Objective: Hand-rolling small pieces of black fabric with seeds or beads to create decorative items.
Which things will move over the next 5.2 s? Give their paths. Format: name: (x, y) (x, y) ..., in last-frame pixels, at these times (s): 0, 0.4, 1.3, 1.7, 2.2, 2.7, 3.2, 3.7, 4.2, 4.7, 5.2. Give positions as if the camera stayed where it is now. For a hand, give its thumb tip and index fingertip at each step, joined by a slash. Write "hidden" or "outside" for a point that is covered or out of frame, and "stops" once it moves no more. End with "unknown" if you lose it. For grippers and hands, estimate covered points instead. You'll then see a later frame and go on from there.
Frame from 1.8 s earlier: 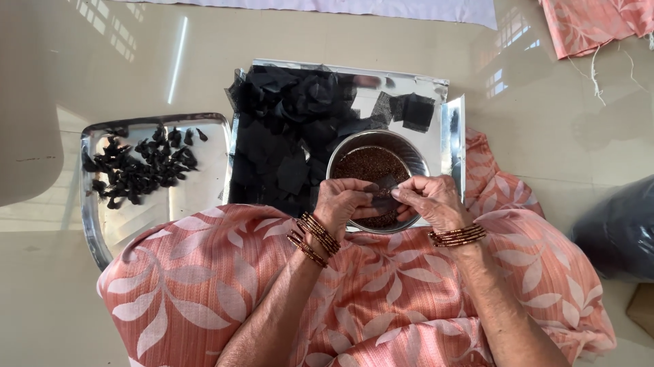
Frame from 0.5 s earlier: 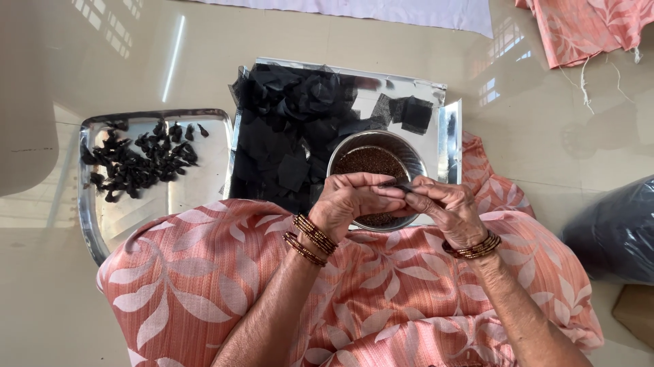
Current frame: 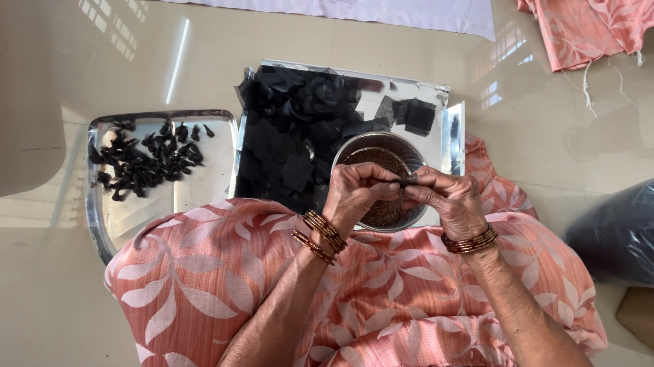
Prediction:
black fabric piece: (405, 182) (401, 184) (396, 185) (395, 186) (396, 183) (403, 187) (412, 180) (407, 190) (418, 195) (410, 199) (412, 202)
left hand: (396, 187)/(397, 182) (391, 181)/(391, 174) (389, 185)/(388, 178) (383, 183)/(383, 174) (381, 181)/(379, 171) (399, 183)/(403, 177) (404, 185)/(405, 180) (399, 184)/(401, 183) (408, 196)/(411, 191) (405, 202)/(402, 196) (405, 201)/(406, 196)
right hand: (412, 191)/(410, 181) (408, 193)/(404, 180) (403, 193)/(398, 182) (401, 187)/(397, 180) (399, 189)/(396, 187) (409, 185)/(406, 179) (416, 183)/(413, 172) (426, 201)/(404, 182) (431, 212)/(419, 192) (424, 213)/(414, 185) (427, 210)/(419, 195)

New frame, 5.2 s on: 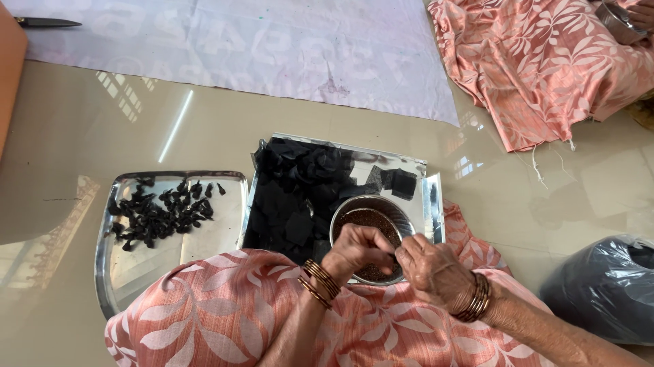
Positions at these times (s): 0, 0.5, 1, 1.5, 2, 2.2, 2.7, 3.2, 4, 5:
black fabric piece: (394, 257) (404, 275) (400, 268) (402, 258) (406, 257) (405, 262) (403, 260) (405, 257) (407, 270) (410, 267)
left hand: (389, 257)/(389, 252) (394, 274)/(398, 278) (395, 265)/(395, 262) (396, 261)/(394, 260) (393, 260)/(392, 254) (394, 263)/(394, 259) (394, 261)/(395, 256) (395, 258)/(395, 254) (397, 267)/(398, 269) (397, 274)/(404, 267)
right hand: (408, 265)/(401, 251) (406, 272)/(409, 282) (416, 276)/(405, 257) (409, 262)/(403, 258) (420, 250)/(414, 249) (410, 265)/(408, 261) (408, 258)/(403, 256) (421, 244)/(423, 242) (413, 261)/(411, 276) (419, 257)/(414, 268)

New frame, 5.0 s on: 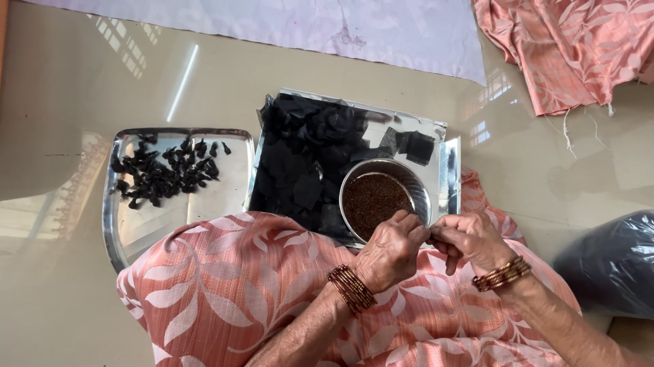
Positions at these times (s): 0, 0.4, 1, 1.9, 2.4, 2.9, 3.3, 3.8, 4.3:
black fabric piece: (429, 238) (423, 238) (432, 257) (429, 250) (428, 248) (428, 256) (425, 258) (430, 249) (427, 278)
left hand: (416, 244)/(424, 237) (416, 233)/(416, 239) (429, 259)/(429, 261) (426, 245)/(423, 248) (422, 249)/(420, 252) (424, 250)/(421, 254) (419, 256)/(419, 257) (413, 258)/(418, 254) (420, 278)/(428, 279)
right hand: (439, 228)/(433, 239) (432, 253)/(427, 220) (440, 255)/(441, 258) (443, 265)/(435, 242) (435, 258)/(427, 228) (433, 253)/(431, 260) (441, 270)/(431, 248) (435, 245)/(431, 257) (457, 295)/(434, 270)

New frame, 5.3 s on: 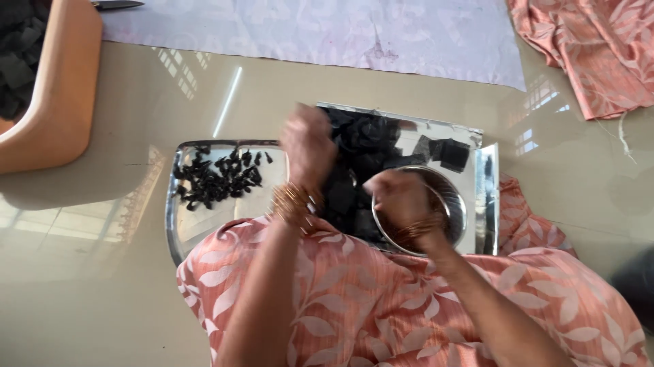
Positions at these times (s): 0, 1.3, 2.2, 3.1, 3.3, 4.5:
black fabric piece: (342, 197) (410, 210) (407, 210) (405, 220) stops
left hand: (317, 139)/(322, 131) (401, 202)/(400, 209) (400, 204)/(398, 204) (400, 214)/(406, 207) (400, 214)/(406, 207) (399, 211)/(401, 211)
right hand: (370, 190)/(374, 191) (424, 208)/(419, 208) (416, 212)/(423, 214) (409, 203)/(414, 205) (415, 198)/(412, 198) (419, 212)/(419, 216)

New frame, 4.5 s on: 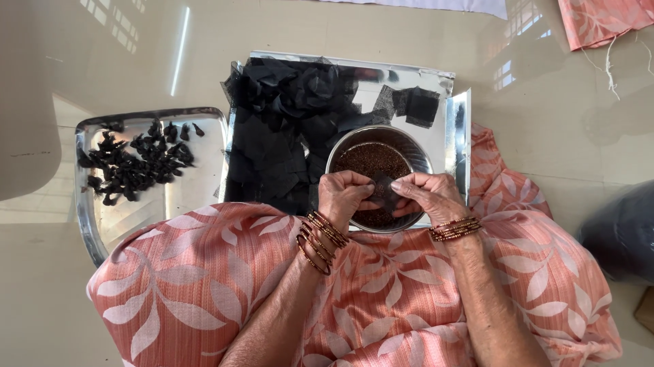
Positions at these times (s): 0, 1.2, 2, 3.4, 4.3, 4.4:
right hand: (395, 186)/(395, 189) (401, 189)/(397, 185) (403, 192)/(394, 177) (396, 183)/(392, 177) (380, 185)/(377, 181) (385, 183)/(381, 179)

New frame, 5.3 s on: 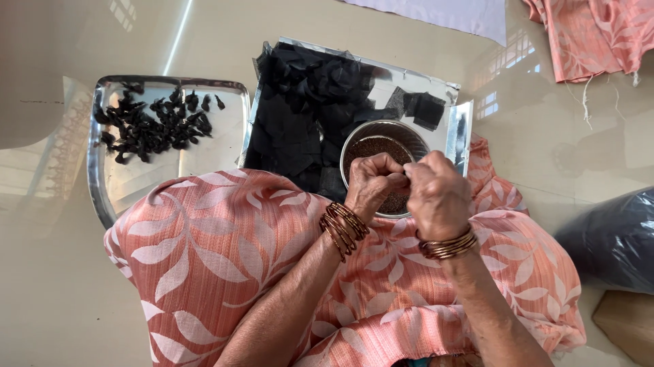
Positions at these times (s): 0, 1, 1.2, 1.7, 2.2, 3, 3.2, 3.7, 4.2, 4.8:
black fabric piece: (407, 176) (418, 215) (422, 218) (426, 220) (421, 223) (437, 217) (423, 213) (424, 221) (432, 217) (424, 234)
left hand: (405, 174)/(403, 174) (411, 209)/(413, 206) (416, 212)/(419, 208) (420, 215)/(422, 217) (413, 218)/(411, 215) (418, 223)/(432, 214) (414, 214)/(418, 211) (419, 221)/(418, 222) (419, 227)/(427, 224) (420, 240)/(423, 239)
right hand: (413, 171)/(407, 167) (447, 228)/(428, 210) (444, 228)/(432, 209) (433, 211)/(431, 215) (441, 239)/(426, 210) (445, 212)/(438, 224) (434, 210)/(432, 225) (445, 233)/(431, 211) (429, 218)/(427, 223) (432, 249)/(428, 237)

